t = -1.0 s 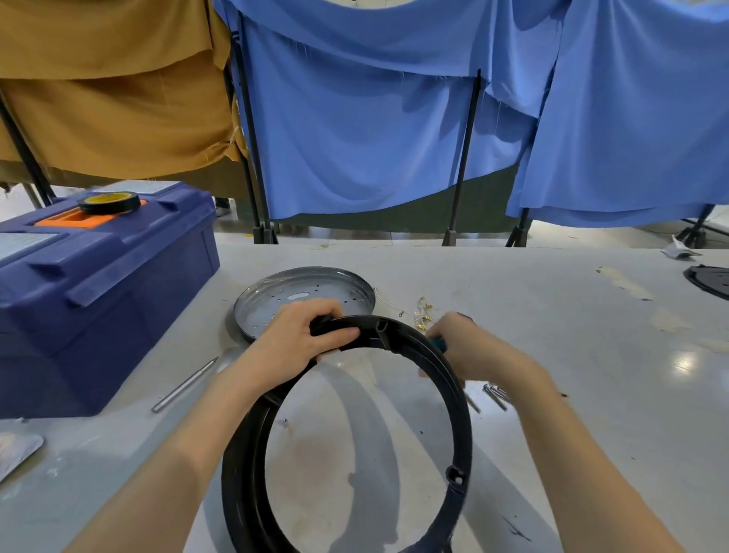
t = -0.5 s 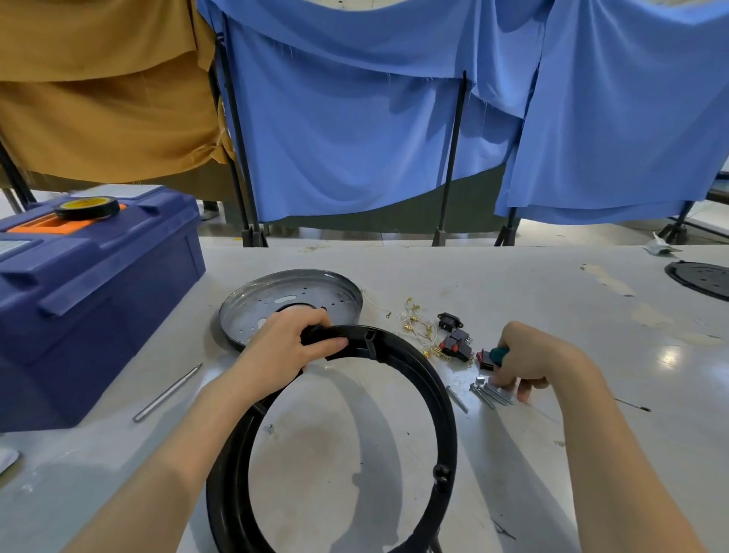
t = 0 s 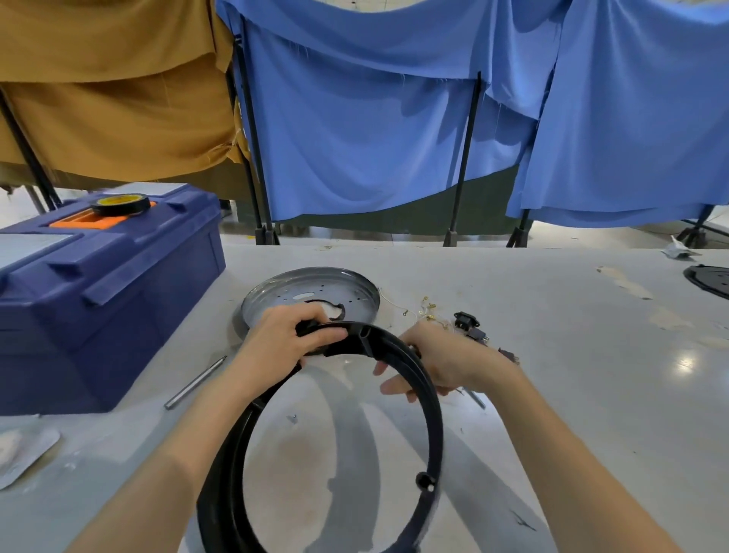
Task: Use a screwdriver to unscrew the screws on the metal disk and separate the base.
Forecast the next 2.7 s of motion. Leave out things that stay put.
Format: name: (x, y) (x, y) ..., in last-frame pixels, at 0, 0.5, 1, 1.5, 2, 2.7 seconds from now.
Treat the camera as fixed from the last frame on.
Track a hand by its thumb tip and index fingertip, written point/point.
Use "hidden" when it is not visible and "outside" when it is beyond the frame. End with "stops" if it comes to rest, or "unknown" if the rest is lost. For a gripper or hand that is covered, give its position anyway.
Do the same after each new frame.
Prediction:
black plastic base ring: (322, 447) (313, 444) (316, 439) (361, 449) (353, 451) (339, 450)
teal-handled screwdriver: (415, 352) (317, 391) (433, 368) (532, 347) (559, 303) (453, 390)
small silver screw: (293, 418) (291, 419) (376, 405) (454, 392) (525, 380) (525, 380)
left hand: (343, 327)/(331, 338) (317, 316)/(308, 328) (323, 318)/(308, 332) (363, 342)/(339, 355) (349, 347)/(318, 364) (305, 352)/(283, 360)
right hand: (377, 387)/(379, 376) (286, 429)/(297, 406) (381, 360)/(387, 363) (536, 371)/(537, 359) (525, 307)/(534, 318) (458, 404)/(434, 387)

